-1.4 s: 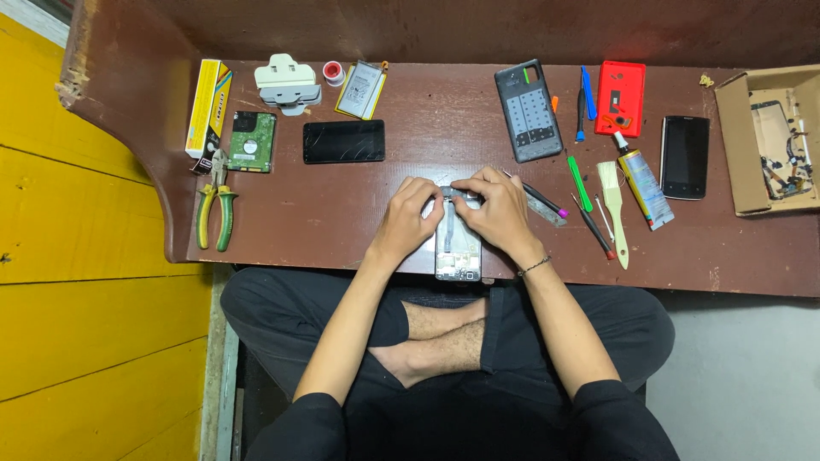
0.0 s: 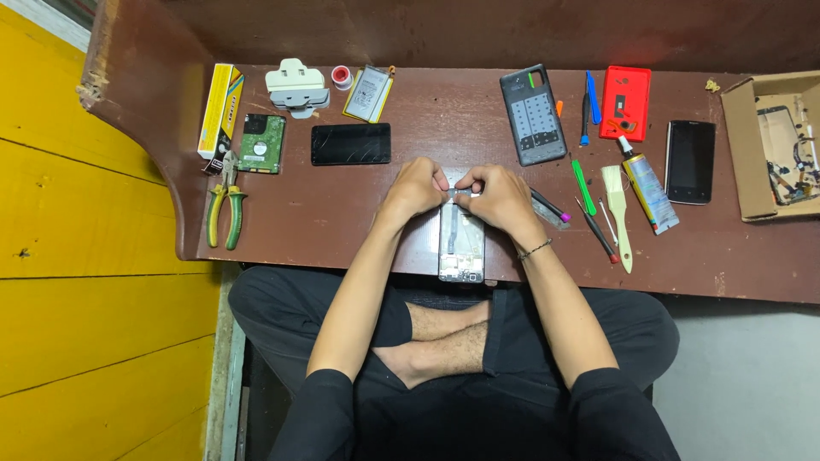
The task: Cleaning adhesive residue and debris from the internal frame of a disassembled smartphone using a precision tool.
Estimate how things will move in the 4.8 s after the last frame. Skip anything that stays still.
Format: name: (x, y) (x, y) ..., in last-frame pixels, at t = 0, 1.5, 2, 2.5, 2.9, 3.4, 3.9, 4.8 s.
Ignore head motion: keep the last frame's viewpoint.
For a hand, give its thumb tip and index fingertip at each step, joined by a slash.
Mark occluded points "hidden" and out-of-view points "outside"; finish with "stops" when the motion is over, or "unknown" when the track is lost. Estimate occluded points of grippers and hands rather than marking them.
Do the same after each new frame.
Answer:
black phone back cover with gray patterned panel: (532, 115) (532, 115) (544, 102) (648, 113) (655, 113) (635, 117) stops
left hand: (440, 199)/(443, 192) (444, 201)/(460, 197) (441, 199)/(459, 197) (442, 208)/(457, 197) (442, 209)/(457, 198) (439, 209)/(454, 196) (377, 175)/(385, 166) (388, 183)/(385, 183)
right hand: (461, 202)/(461, 191) (573, 149)/(579, 145) (582, 132)/(577, 131) (679, 154)/(670, 156) (684, 155)/(676, 155) (665, 153)/(662, 161) (669, 151)/(656, 143) (540, 196)/(546, 190)

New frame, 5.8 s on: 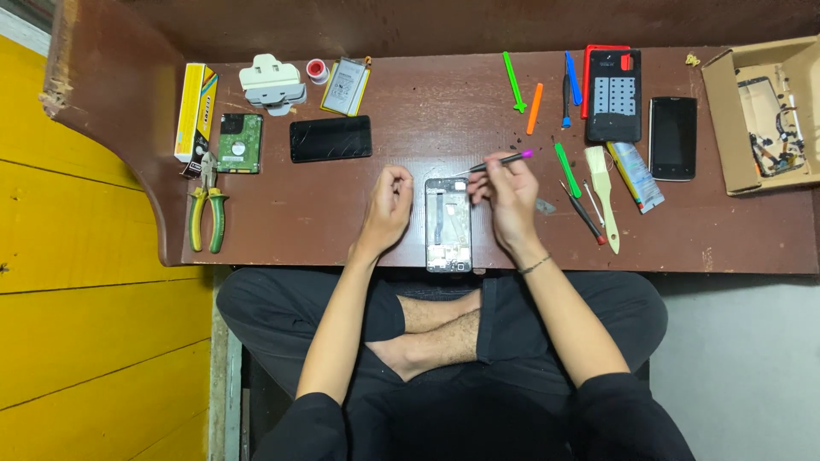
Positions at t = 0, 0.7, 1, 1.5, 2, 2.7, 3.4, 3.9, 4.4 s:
black precision screwdriver with purple cap: (495, 163) (463, 181) (462, 181) (463, 181) (472, 176) (497, 169) (478, 170) (474, 172) (460, 175)
left hand: (409, 182)/(412, 182) (414, 180)/(418, 185) (416, 182)/(419, 184) (416, 183)/(420, 184) (410, 178)/(415, 175) (428, 198)/(438, 192) stops
right hand: (492, 159)/(486, 156) (460, 185)/(459, 173) (460, 185)/(457, 173) (461, 185)/(457, 173) (468, 177)/(463, 167) (496, 164)/(493, 164) (476, 167)/(471, 170) (473, 169)/(468, 173) (449, 182)/(450, 174)

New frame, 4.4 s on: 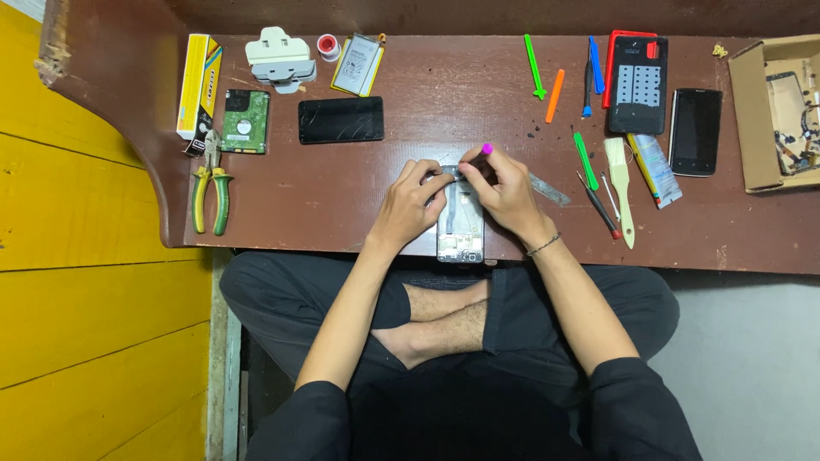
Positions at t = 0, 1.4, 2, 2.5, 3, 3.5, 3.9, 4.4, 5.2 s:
black precision screwdriver with purple cap: (474, 161) (464, 159) (471, 159) (464, 159) (467, 160) (470, 161) (469, 160) (467, 162) (520, 149)
right hand: (461, 168)/(462, 160) (470, 155)/(462, 146) (466, 158)/(470, 155) (467, 161)/(460, 146) (467, 164)/(467, 155) (472, 159)/(471, 148) (472, 156)/(470, 146) (467, 160)/(466, 153) (518, 138)/(515, 124)

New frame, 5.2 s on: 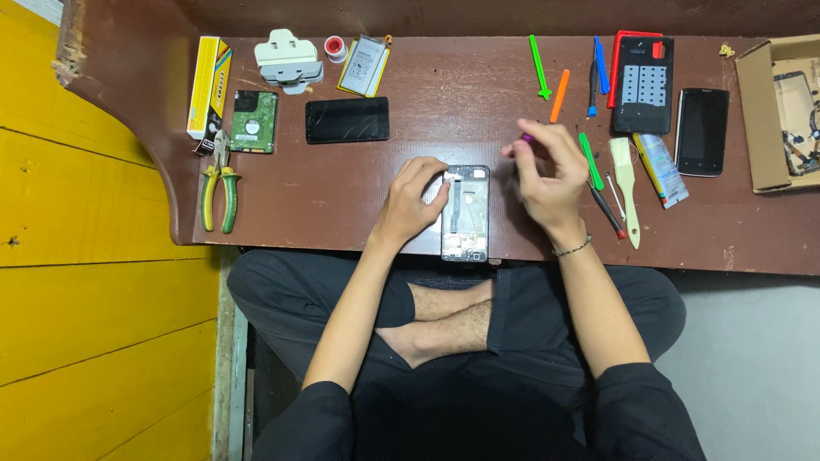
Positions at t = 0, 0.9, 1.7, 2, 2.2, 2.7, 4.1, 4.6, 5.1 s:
black precision screwdriver with purple cap: (521, 147) (484, 179) (482, 178) (482, 178) (481, 178) (480, 179) (520, 76) (496, 147) (472, 167)
left hand: (447, 182)/(449, 169) (437, 178)/(445, 173) (429, 175)/(445, 172) (440, 178)/(443, 171) (442, 180)/(442, 171) (442, 177)/(444, 170) (435, 178)/(437, 157) (427, 168)/(426, 150) (427, 165)/(430, 161)
right hand: (520, 136)/(517, 123) (473, 193)/(462, 179) (469, 195)/(452, 183) (470, 187)/(453, 178) (466, 182)/(463, 160) (468, 182)/(464, 166) (533, 86)/(532, 76) (505, 146)/(505, 137) (494, 166)/(489, 162)

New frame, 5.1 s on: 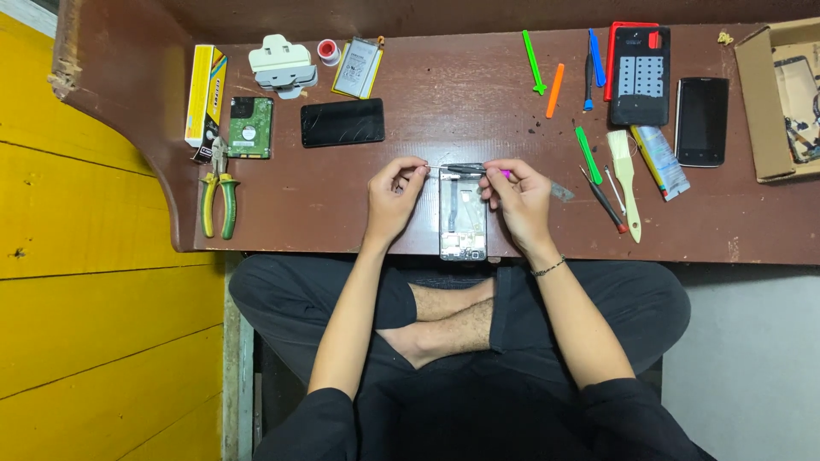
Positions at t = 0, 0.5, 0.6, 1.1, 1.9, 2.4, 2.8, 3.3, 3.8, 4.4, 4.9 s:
black precision screwdriver with purple cap: (469, 170) (488, 165) (487, 170) (487, 173) (483, 174) (483, 171) (483, 173) (483, 171) (478, 175) (484, 170) (495, 160)
left hand: (424, 169)/(427, 165) (424, 178)/(424, 177) (428, 180)/(424, 179) (437, 184)/(437, 183) (436, 186)/(436, 186) (436, 183)/(438, 184) (436, 184)/(438, 185) (437, 180)/(438, 180) (436, 180)/(437, 180) (444, 184)/(444, 184) (436, 182)/(435, 170)
right hand: (491, 169)/(486, 165) (516, 158)/(501, 158) (513, 158)/(503, 160) (512, 157)/(500, 165) (508, 161)/(494, 166) (507, 159)/(493, 164) (506, 161)/(493, 166) (507, 160)/(494, 164) (494, 166)/(486, 170) (485, 171)/(520, 151) (494, 160)/(527, 136)

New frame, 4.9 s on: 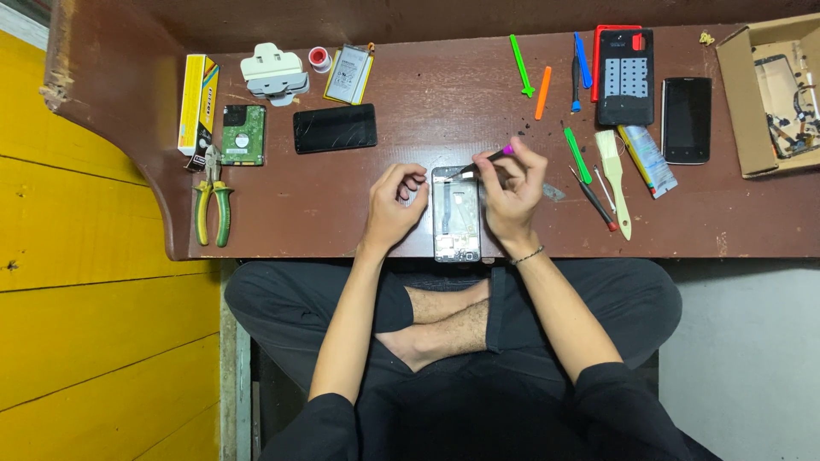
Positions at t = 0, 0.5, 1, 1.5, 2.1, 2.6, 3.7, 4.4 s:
black precision screwdriver with purple cap: (482, 161) (466, 155) (462, 159) (457, 161) (448, 158) stops
right hand: (481, 162)/(512, 137) (463, 152)/(481, 125) (460, 156)/(474, 130) (456, 159)/(463, 137) (445, 150)/(446, 137) (447, 153)/(445, 146) stops

